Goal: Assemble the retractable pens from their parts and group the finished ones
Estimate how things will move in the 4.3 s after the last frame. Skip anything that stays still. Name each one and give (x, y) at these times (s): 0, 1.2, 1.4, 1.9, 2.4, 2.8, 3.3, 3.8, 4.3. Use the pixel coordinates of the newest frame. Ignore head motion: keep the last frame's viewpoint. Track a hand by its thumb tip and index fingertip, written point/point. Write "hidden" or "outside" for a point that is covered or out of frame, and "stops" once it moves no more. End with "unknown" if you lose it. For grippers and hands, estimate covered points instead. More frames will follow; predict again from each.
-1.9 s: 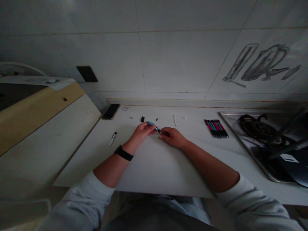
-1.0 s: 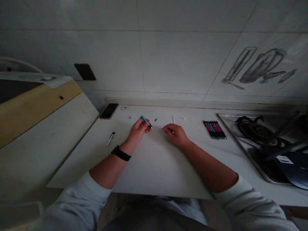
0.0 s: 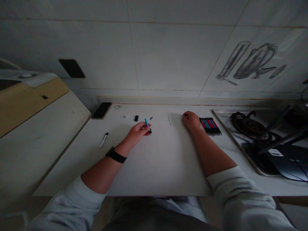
blue pen barrel with black clip: (148, 126) (153, 132) (154, 131) (169, 124) (165, 135) (164, 136) stops
left hand: (151, 127)/(151, 126) (154, 135)/(156, 133) (154, 135)/(156, 133) (151, 130)/(153, 126) (129, 119)/(128, 111) (126, 122)/(126, 116) (128, 122)/(129, 123) (131, 119)/(132, 118) (129, 116)/(130, 116)
right hand: (184, 116)/(183, 116) (159, 129)/(159, 129) (158, 132)/(156, 129) (168, 123)/(166, 117) (162, 136)/(160, 136) (159, 136)/(159, 131) (160, 132)/(158, 129) (154, 125)/(151, 122) (143, 119)/(139, 119)

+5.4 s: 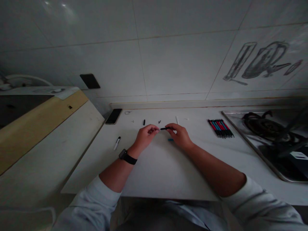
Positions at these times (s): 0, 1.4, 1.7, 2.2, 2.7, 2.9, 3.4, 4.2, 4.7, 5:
black pen grip section: (164, 129) (156, 138) (156, 138) (156, 140) (166, 130) (166, 129) (162, 129) stops
left hand: (157, 131)/(158, 130) (157, 132)/(157, 133) (154, 131)/(154, 131) (154, 130)/(154, 131) (157, 131)/(157, 131) (158, 133)/(158, 133) (157, 131)/(158, 134) (158, 129)/(156, 138) (159, 133)/(158, 133) (158, 132)/(158, 132)
right hand: (168, 130)/(165, 128) (165, 136)/(162, 132) (161, 140)/(156, 136) (158, 140)/(156, 140) (165, 132)/(163, 131) (165, 132)/(165, 131) (166, 131)/(166, 130) (166, 133)/(164, 133) stops

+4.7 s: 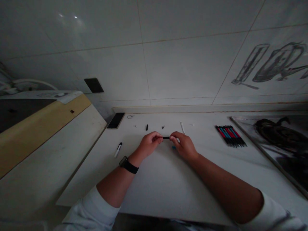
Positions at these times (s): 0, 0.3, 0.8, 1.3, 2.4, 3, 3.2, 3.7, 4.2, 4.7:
black pen grip section: (167, 138) (166, 138) (165, 138) (166, 139) (157, 131) (156, 131) (156, 132) (162, 136) (165, 138) (165, 139)
small silver pen tip: (163, 138) (162, 138) (162, 138) (163, 139) (156, 133) (156, 133) (156, 133) (159, 136) (160, 139) (161, 139)
small pen spring: (164, 127) (164, 127) (164, 127) (164, 127) (164, 127) (164, 128) (164, 130) (173, 138) (170, 136) (169, 139)
left hand: (162, 139)/(162, 139) (162, 139)/(162, 139) (161, 139)/(161, 140) (162, 140)/(162, 141) (156, 135)/(158, 134) (156, 134)/(157, 134) (157, 135)/(158, 134) (160, 138)/(161, 137) (161, 141)/(161, 139) (163, 142)/(163, 140)
right hand: (170, 138)/(170, 138) (170, 139)/(169, 138) (170, 140)/(169, 139) (170, 139)/(171, 145) (171, 130)/(168, 127) (167, 128)/(166, 129) (168, 130)/(168, 131) (177, 138)/(175, 138) (173, 137)/(170, 137) (170, 139)/(168, 139)

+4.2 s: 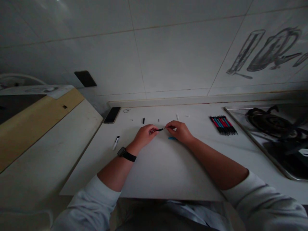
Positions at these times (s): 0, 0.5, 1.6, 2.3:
right hand: (168, 129)/(166, 129) (166, 130)/(164, 131) (182, 122)/(179, 121) (180, 125)/(177, 126)

